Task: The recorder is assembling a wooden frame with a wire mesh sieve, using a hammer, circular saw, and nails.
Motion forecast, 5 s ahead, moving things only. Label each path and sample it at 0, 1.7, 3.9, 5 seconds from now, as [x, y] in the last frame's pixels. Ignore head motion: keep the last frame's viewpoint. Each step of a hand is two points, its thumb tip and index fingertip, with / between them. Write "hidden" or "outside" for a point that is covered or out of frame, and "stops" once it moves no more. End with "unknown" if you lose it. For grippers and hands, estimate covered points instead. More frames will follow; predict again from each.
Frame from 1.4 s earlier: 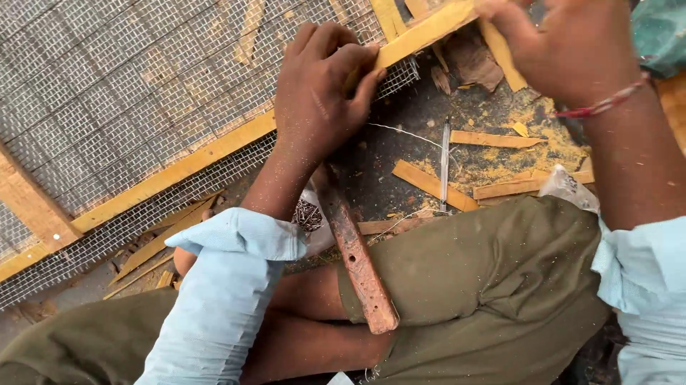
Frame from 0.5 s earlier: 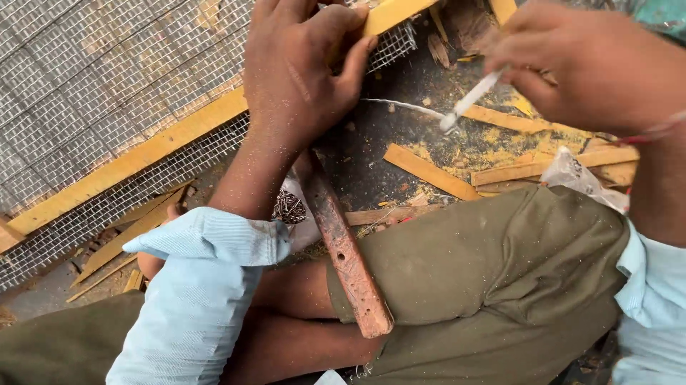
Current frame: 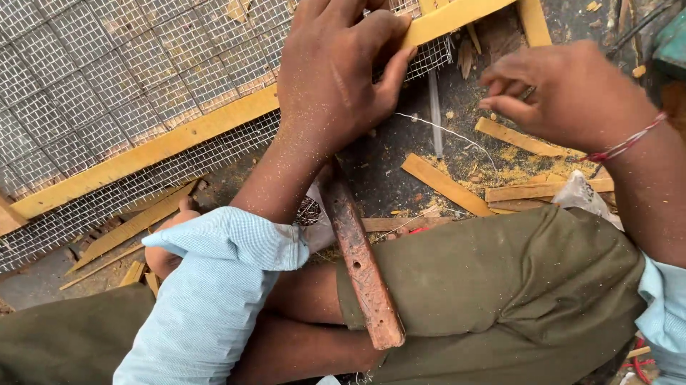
teal circular saw: [671, 45] hidden outside outside
clear plastic pen: [435, 112] [536, 11] [467, 160] [467, 160]
short yellow wooden strip: [445, 20] [436, 42] [387, 56] [389, 43]
left hand: [402, 51]/[395, 29] [412, 63]/[406, 43] [340, 57]/[344, 43] [333, 43]/[345, 45]
right hand: [481, 109]/[488, 94] [464, 35]/[470, 22] outside outside

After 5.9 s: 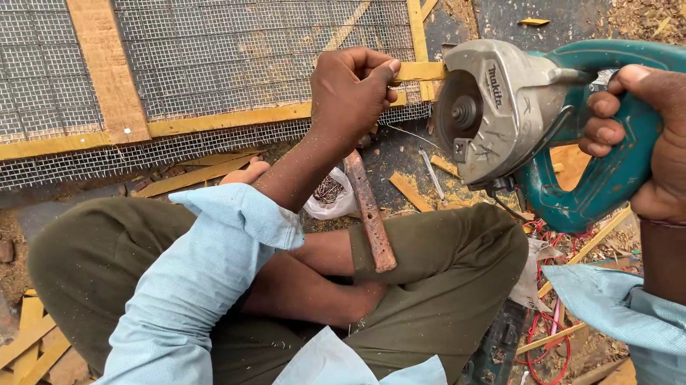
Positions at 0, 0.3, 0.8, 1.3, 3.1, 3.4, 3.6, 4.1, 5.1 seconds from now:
teal circular saw: [557, 126] [556, 122] [553, 116] [542, 106] [551, 119] stops
short yellow wooden strip: [416, 72] [415, 71] [416, 72] [409, 78] hidden hidden [419, 80] [423, 56] [423, 60]
left hand: [393, 62]/[394, 69] [391, 61]/[394, 68] [390, 62]/[392, 72] [386, 65]/[386, 74] [358, 149]/[359, 143] [371, 155]/[372, 149] [404, 96]/[407, 95] [406, 67]/[409, 58] [404, 69]/[404, 60]
right hand: [638, 76]/[622, 97] [637, 70]/[618, 92] [632, 59]/[613, 77] [619, 46]/[597, 64] unknown

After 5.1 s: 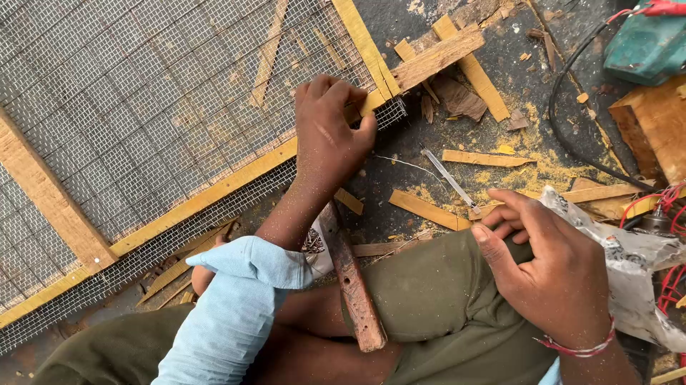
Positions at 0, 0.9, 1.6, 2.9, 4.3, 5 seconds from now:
wooden-handled hammer: [347, 269] [347, 269] [406, 285] [486, 205] [462, 186] [419, 185]
short yellow wooden strip: [371, 102] [384, 142] [384, 142] [384, 142] [371, 119] [350, 123]
left hand: [362, 113]/[357, 102] [298, 237]/[300, 227] [324, 231]/[322, 230] [356, 181]/[350, 177] [359, 122]/[359, 107] [358, 121]/[339, 105]
right hand: [477, 227]/[495, 191] [363, 275]/[381, 239] [392, 279]/[396, 283] [476, 219]/[468, 214] [442, 227]/[446, 214] [414, 224]/[424, 187]

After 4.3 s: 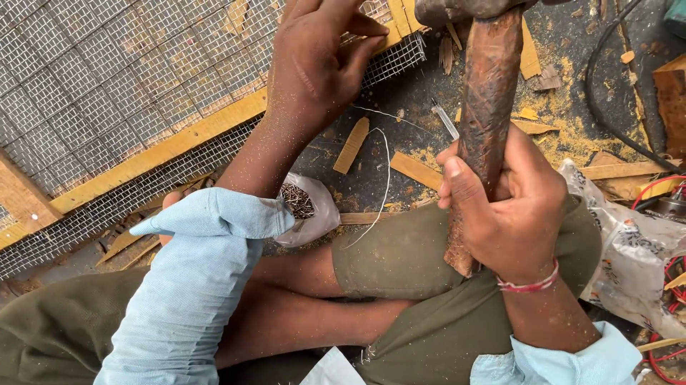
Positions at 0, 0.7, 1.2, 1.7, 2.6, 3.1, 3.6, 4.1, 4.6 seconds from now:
wooden-handled hammer: [485, 112] [434, 112] [429, 105] [453, 98] [462, 77] [454, 77] [413, 96] [413, 95] [409, 101]
short yellow wooden strip: [386, 37] [360, 42] [362, 40] [364, 39] [369, 41] [368, 43] [363, 52] [362, 48] [361, 55]
left hand: [373, 37]/[377, 12] [371, 37]/[354, 7] [362, 38]/[347, 9] [362, 45]/[349, 29] [357, 48]/[343, 48] [354, 51]/[340, 49] [353, 53]/[341, 48] [353, 59]/[339, 52] [353, 62]/[338, 55]
right hand: [453, 158]/[458, 147] [419, 158]/[438, 115] [412, 154]/[417, 128] [427, 149]/[431, 140] [426, 131]/[438, 128] [419, 130]/[432, 130] [411, 140]/[421, 137] [401, 142]/[411, 141] [397, 144]/[415, 124]

